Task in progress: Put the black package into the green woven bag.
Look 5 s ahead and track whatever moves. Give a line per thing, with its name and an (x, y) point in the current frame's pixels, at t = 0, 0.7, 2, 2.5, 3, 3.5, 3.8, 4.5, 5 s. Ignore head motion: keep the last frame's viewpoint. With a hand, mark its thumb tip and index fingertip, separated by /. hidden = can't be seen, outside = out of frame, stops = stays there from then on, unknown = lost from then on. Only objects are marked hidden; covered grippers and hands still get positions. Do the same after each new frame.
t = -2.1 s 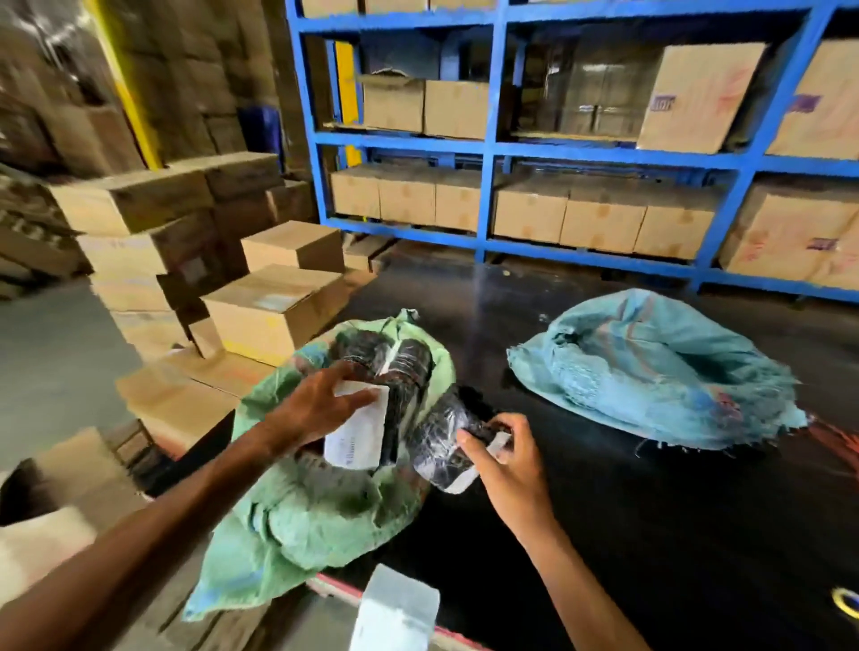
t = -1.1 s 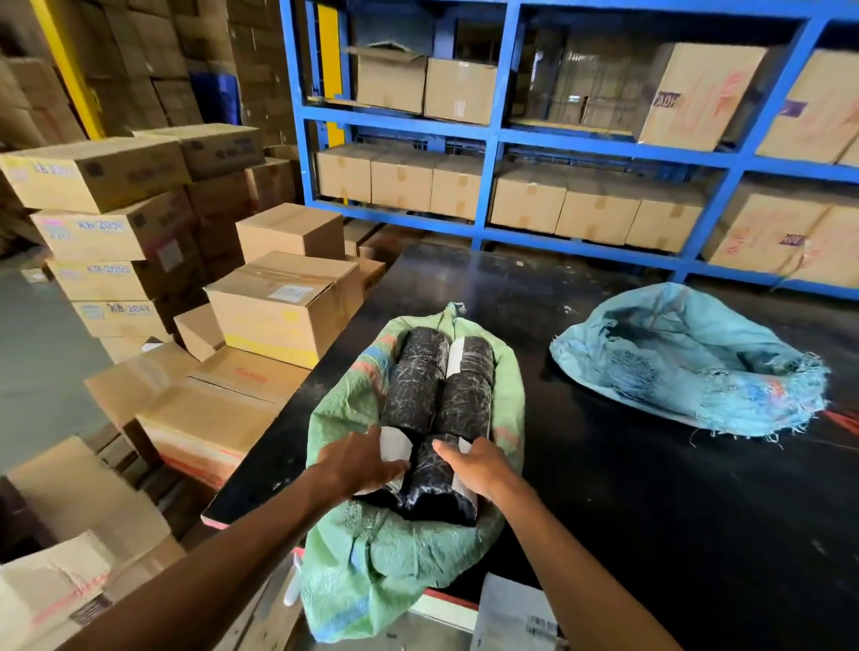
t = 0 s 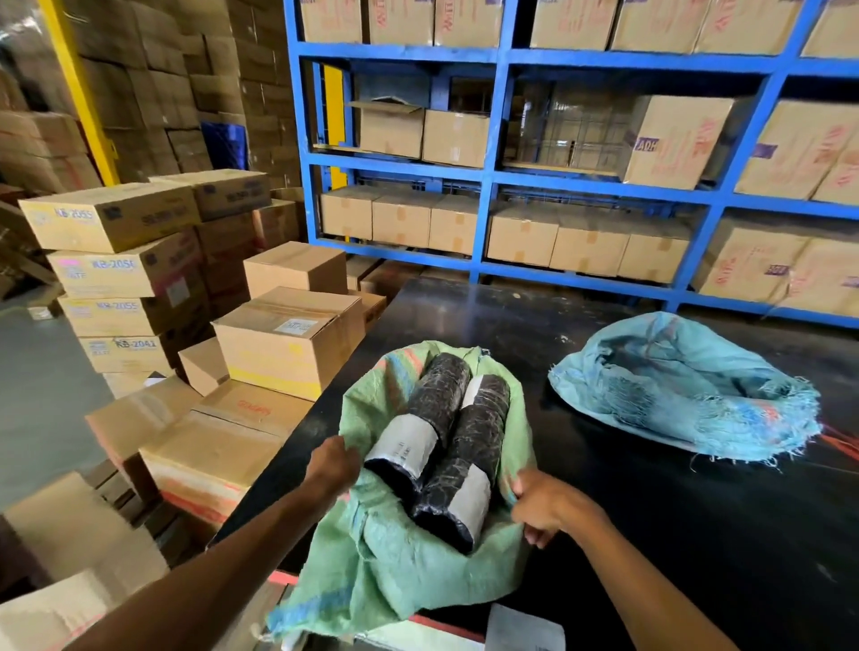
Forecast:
green woven bag: (423, 490) (448, 482) (437, 451) (454, 435) (445, 379) (434, 408) (451, 376) (449, 379) (454, 395)
left hand: (349, 454)/(353, 461) (360, 505)/(332, 526) (327, 445)/(280, 456) (304, 399)/(304, 410) (270, 347)/(254, 329) (346, 373)/(333, 351) (289, 295)/(273, 282) (280, 281)/(264, 263) (329, 310)/(348, 317)
right hand: (521, 513)/(515, 500) (534, 414)/(544, 411) (514, 387)/(514, 397) (554, 338)/(543, 350) (600, 313)/(612, 299) (532, 352)/(532, 355) (657, 313)/(675, 311) (687, 337)/(693, 332) (634, 315)/(616, 327)

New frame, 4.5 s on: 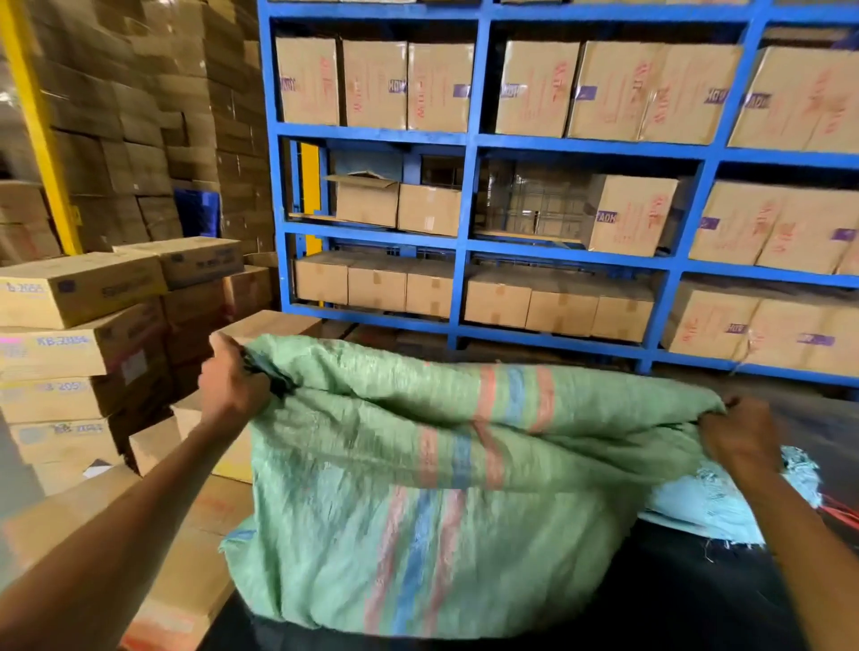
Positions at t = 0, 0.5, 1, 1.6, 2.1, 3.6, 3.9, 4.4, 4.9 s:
green woven bag: (450, 483) (459, 507) (458, 508) (469, 454) (468, 466) (500, 471) (493, 498) (503, 502) (484, 505)
left hand: (259, 379)/(241, 360) (314, 410)/(335, 417) (343, 367)/(352, 380) (313, 355)/(302, 351) (292, 339)/(290, 319) (355, 373)/(362, 366) (285, 405)/(280, 394) (353, 361)/(360, 373) (250, 396)/(255, 387)
right hand: (696, 425)/(700, 419) (649, 414)/(630, 424) (606, 407)/(586, 408) (680, 373)/(687, 375) (670, 361)/(676, 354) (692, 393)/(677, 377) (774, 432)/(779, 436) (721, 370)/(695, 377) (802, 423)/(807, 427)

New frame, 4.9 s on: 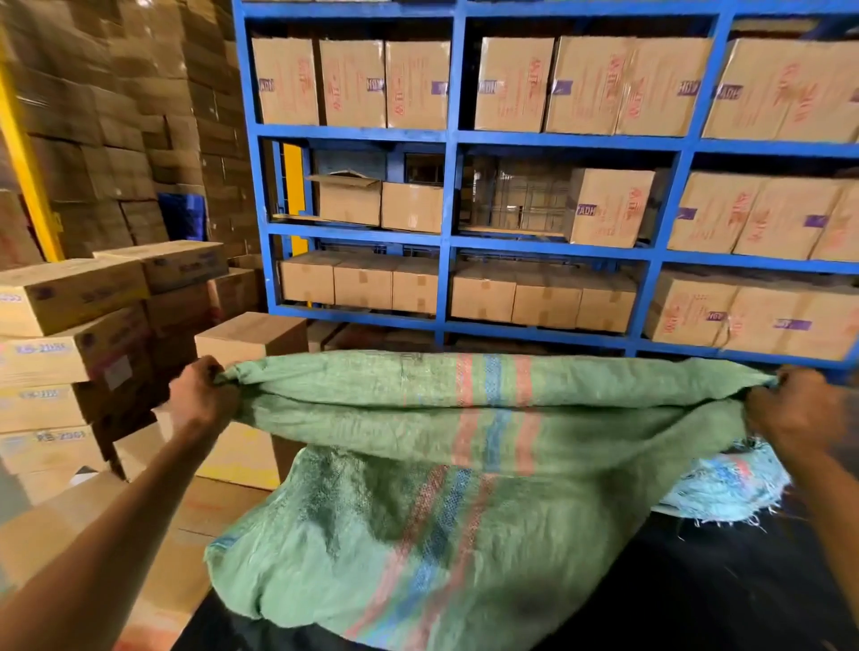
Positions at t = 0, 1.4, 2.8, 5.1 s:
green woven bag: (450, 490) (431, 498) (436, 481) (540, 469)
left hand: (219, 393)/(224, 384) (333, 412)/(323, 400) (283, 350)/(291, 350) (551, 299)/(566, 297)
right hand: (754, 400)/(759, 404) (538, 433)/(559, 423) (589, 370)/(606, 369) (570, 256)/(562, 250)

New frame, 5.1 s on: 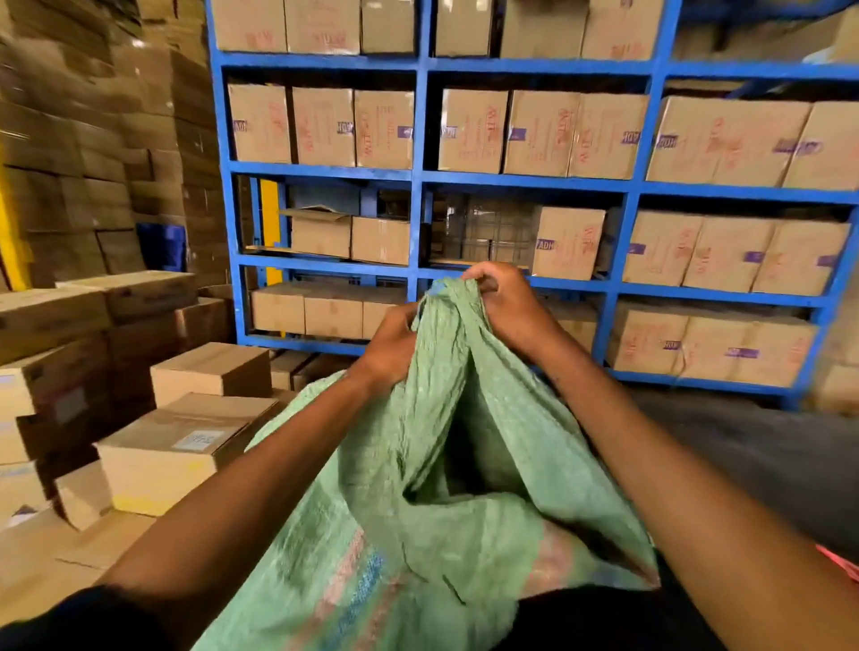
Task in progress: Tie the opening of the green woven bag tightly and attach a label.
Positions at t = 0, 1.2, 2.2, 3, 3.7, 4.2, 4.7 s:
green woven bag: (429, 497) (329, 348) (360, 427) (277, 452) (329, 500) (577, 505) (661, 553)
left hand: (445, 334)/(454, 333) (417, 193)/(411, 179) (368, 420)/(355, 380) (368, 477)/(349, 444) (385, 412)/(368, 424) (623, 422)/(603, 420) (710, 519)/(664, 513)
right hand: (463, 295)/(457, 289) (350, 286)/(376, 264) (412, 368)/(431, 362) (327, 423)/(331, 418) (431, 483)/(446, 493) (681, 519)/(690, 547) outside

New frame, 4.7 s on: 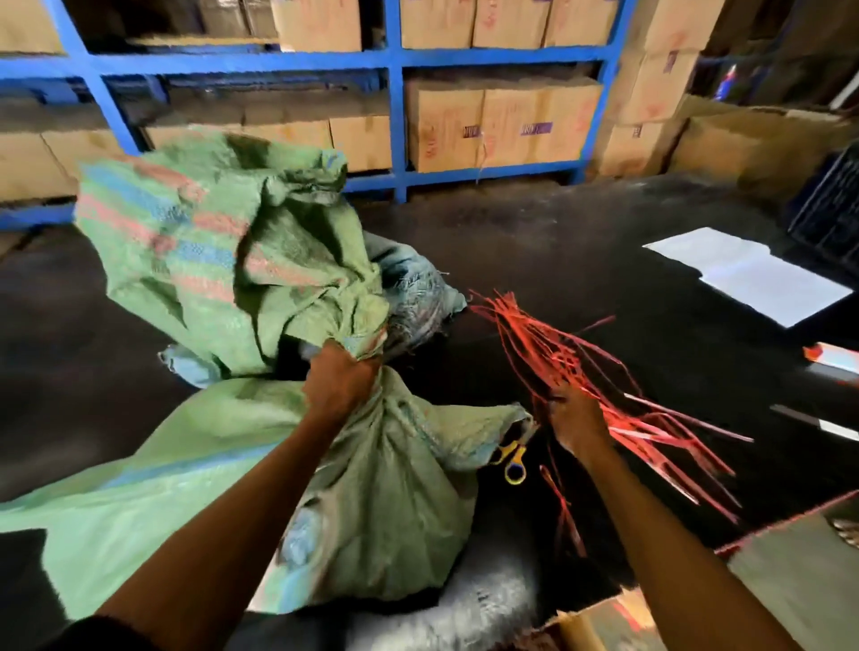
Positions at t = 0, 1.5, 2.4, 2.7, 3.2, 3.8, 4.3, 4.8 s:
green woven bag: (302, 416) (252, 437) (278, 503) (265, 511) (210, 558) stops
red plastic string: (553, 396) hidden (333, 393) (312, 391) (180, 418) (151, 446) (144, 474) (181, 481)
left hand: (379, 352)/(341, 356) (284, 334)/(214, 379) (265, 424)/(275, 437) (294, 385)/(309, 398) (183, 413)/(224, 421) (126, 443)/(175, 469) (146, 483)/(157, 508) (137, 507)/(149, 519)
right hand: (557, 409)/(550, 401) (296, 335)/(290, 335) (336, 389)/(369, 393) (303, 414)/(349, 420) (26, 366)/(13, 378) (164, 461)/(179, 461) (171, 475)/(123, 467) (175, 439)/(167, 462)

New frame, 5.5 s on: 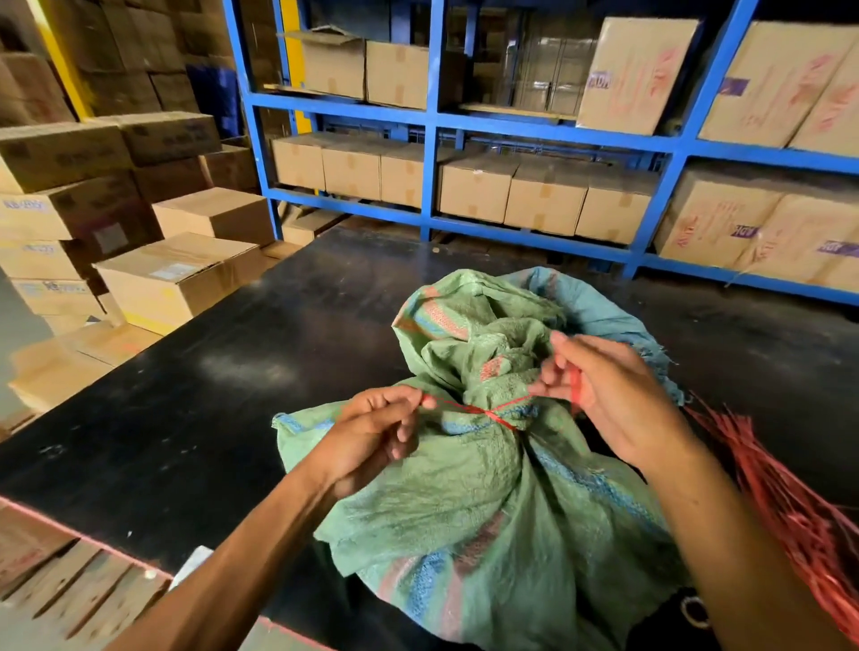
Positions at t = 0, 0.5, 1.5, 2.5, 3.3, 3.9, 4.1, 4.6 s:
green woven bag: (483, 477) (483, 477) (483, 477) (294, 373) (193, 345) (219, 353) stops
red plastic string: (486, 413) (436, 410) (462, 424) (192, 286) stops
white paper label: (192, 565) (192, 565) (192, 565) (192, 565) (192, 565) (192, 565) (176, 618) (184, 606)
left hand: (427, 401)/(439, 409) (411, 397)/(433, 410) (403, 427)/(408, 442) (221, 287)/(209, 328) (134, 365)/(131, 339) (156, 510)/(173, 499) (184, 574)/(195, 542) (190, 563)/(195, 539)
right hand: (549, 338)/(549, 365) (457, 346)/(442, 338) (493, 427)/(485, 427) (343, 244)/(367, 252) (206, 335)/(248, 297) (231, 503)/(252, 497) (240, 591)/(270, 585) (223, 578)/(218, 581)

